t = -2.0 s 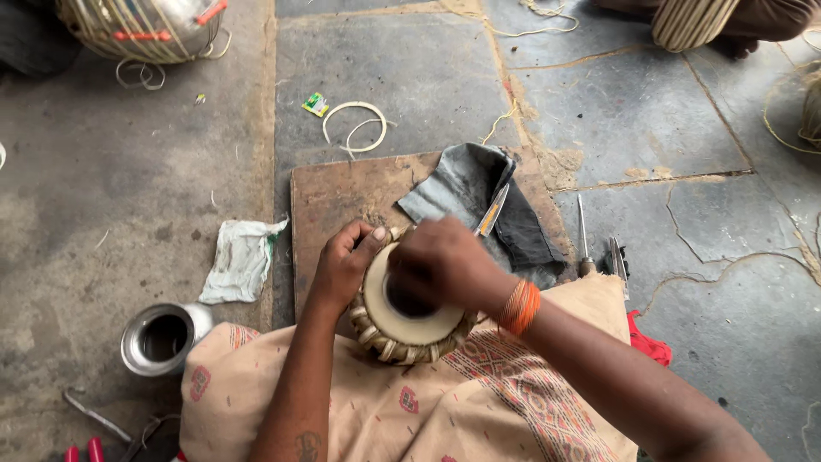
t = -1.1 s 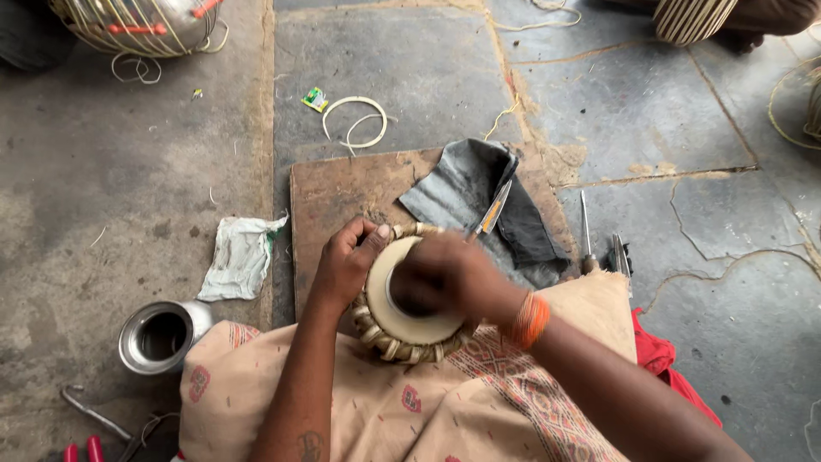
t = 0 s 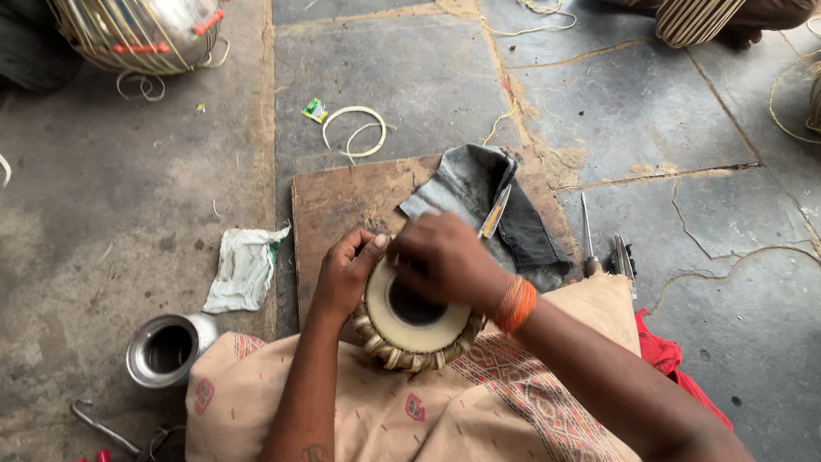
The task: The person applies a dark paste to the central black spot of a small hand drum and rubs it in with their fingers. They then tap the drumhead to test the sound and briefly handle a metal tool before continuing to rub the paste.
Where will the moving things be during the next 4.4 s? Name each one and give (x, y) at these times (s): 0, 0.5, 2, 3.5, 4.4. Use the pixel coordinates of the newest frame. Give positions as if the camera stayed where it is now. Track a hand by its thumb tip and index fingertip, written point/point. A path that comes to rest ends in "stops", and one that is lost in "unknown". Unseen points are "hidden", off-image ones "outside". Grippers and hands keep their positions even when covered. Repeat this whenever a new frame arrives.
round black polishing stone: (413, 267) (397, 327) (417, 270) (384, 340) (402, 255)
right hand: (396, 288)/(397, 274) (393, 315)/(387, 301) (400, 308)/(399, 292) (372, 319)/(372, 309) (384, 295)/(385, 278)

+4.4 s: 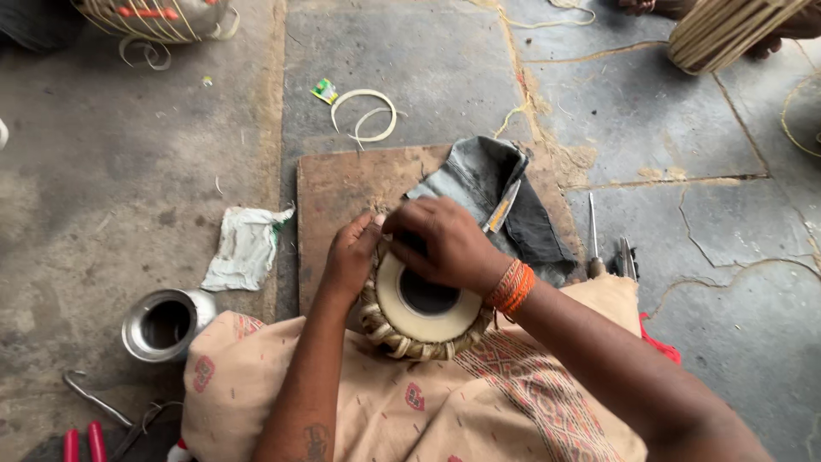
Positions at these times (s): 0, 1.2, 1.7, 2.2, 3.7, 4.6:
round black polishing stone: (409, 244) (392, 329) (406, 238) (398, 335) (407, 258) (391, 330)
right hand: (388, 282)/(390, 266) (384, 305)/(387, 291) (384, 276)/(387, 263) (388, 309)/(390, 298) (386, 273)/(382, 259) (385, 324)/(387, 308)

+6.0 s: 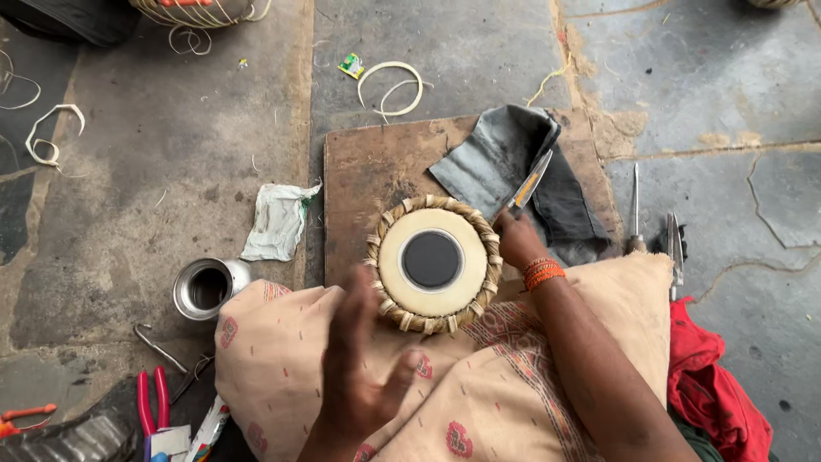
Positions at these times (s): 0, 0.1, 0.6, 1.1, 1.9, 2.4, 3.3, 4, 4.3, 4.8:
small laced tabla drum: (432, 264) (432, 264) (432, 264) (433, 264) (437, 263) (442, 265) (431, 260) (429, 284) (400, 284) (424, 261)
left hand: (434, 344)/(396, 279) (441, 353)/(442, 293) (438, 344)/(413, 282) (372, 222)/(391, 207) (379, 231)/(391, 209) (388, 241)/(397, 221) (522, 379)/(488, 270) (384, 248)/(412, 237) (388, 240)/(403, 229) (419, 207)/(427, 201)
right hand: (504, 230)/(496, 219) (508, 235)/(495, 216) (505, 228)/(509, 193) (449, 335)/(478, 252) (450, 348)/(442, 285) (529, 312)/(503, 222) (475, 317)/(512, 239) (485, 348)/(518, 260) (470, 354)/(501, 262) (468, 370)/(482, 254)

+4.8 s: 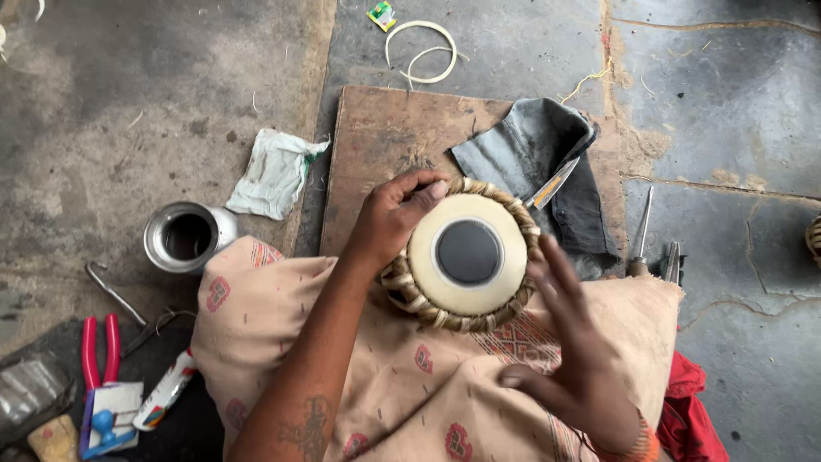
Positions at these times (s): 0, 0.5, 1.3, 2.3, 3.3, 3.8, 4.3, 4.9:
small laced tabla drum: (462, 257) (458, 260) (464, 261) (800, 124) outside stops
small laced tabla drum: (815, 241) (815, 241) (815, 241) (815, 241) (816, 227) (677, 228) (463, 233) (464, 227)
left hand: (441, 190)/(446, 184) (432, 185)/(443, 179) (401, 189)/(407, 197) (384, 219)/(406, 208) (400, 222)/(409, 209) (425, 207)/(441, 189) (395, 191)/(407, 175) (453, 291)/(428, 217)
right hand: (482, 379)/(522, 260) (470, 333)/(457, 289) (457, 334)/(503, 255) (758, 136)/outside (736, 201)/(784, 168) (693, 214)/(761, 67) (521, 290)/(543, 197) (481, 245)/(490, 214)

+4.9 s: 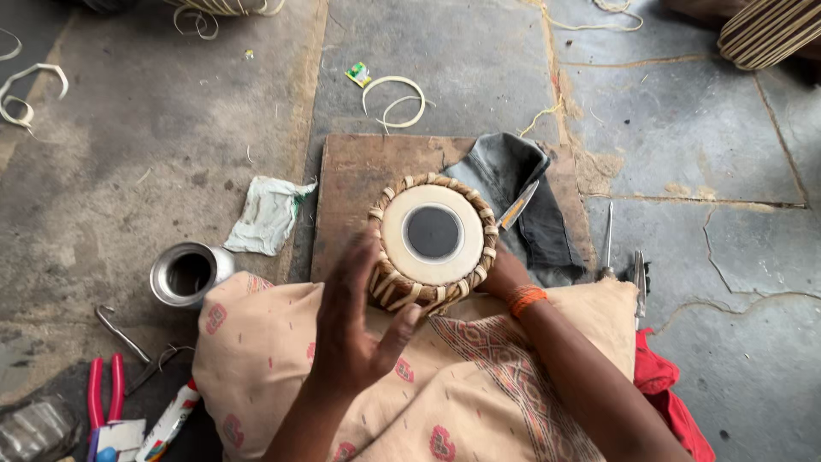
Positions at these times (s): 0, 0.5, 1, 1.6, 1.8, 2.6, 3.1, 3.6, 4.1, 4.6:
small laced tabla drum: (432, 244) (431, 242) (435, 248) (440, 262) (435, 259) (436, 268) stops
round black polishing stone: hidden (530, 241) (447, 224) (456, 228) (442, 248) (433, 268) (449, 214) (409, 299) (425, 209) (437, 288)
left hand: (428, 302)/(399, 237) (443, 311)/(426, 252) (400, 183)/(413, 183) (394, 200)/(381, 213) (420, 205)/(436, 189) (415, 211)/(420, 200) (414, 207)/(434, 196) (405, 196)/(431, 195) (393, 186)/(422, 193) (421, 216)/(419, 194)
right hand: (465, 270)/(471, 240) (535, 205)/(516, 208) (429, 215)/(447, 207) (435, 244)/(435, 225) (435, 260)/(433, 242) (419, 274)/(422, 267) (430, 235)/(429, 221) (404, 297)/(398, 285) (411, 221)/(406, 218) (427, 282)/(434, 273)

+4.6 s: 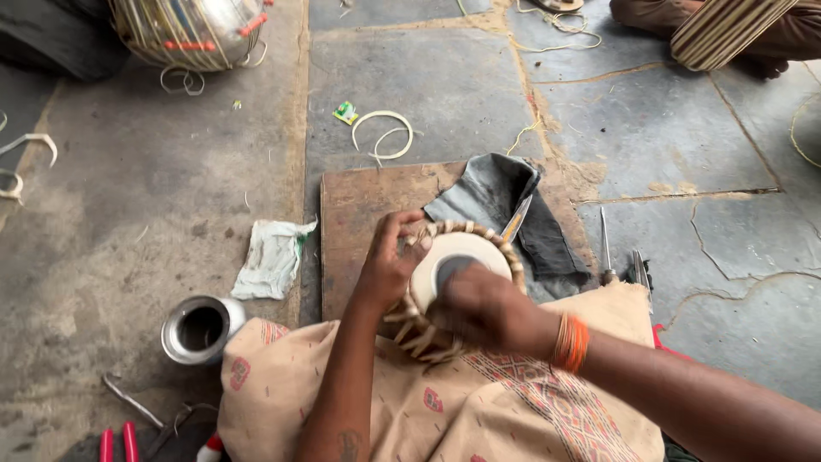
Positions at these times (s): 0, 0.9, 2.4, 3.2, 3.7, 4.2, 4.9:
small laced tabla drum: (453, 290) (447, 289) (438, 291) (425, 305) (422, 303) (428, 299) (433, 300)
round black polishing stone: (452, 312) (425, 305) (492, 188) (489, 281) (509, 287) stops
metal blade tool with orange band: (514, 222) (514, 222) hidden (513, 224) (471, 212) stops
left hand: (426, 242)/(420, 221) (407, 226)/(425, 222) (394, 235)/(411, 225) (384, 250)/(397, 241) (380, 248)/(393, 238) (386, 244)/(398, 235) (391, 245)/(403, 236)
right hand: (442, 307)/(448, 297) (412, 294)/(414, 281) (471, 200)/(475, 194) (471, 278)/(474, 259) (452, 275)/(448, 263) (533, 250)/(541, 245) (594, 218)/(604, 196)

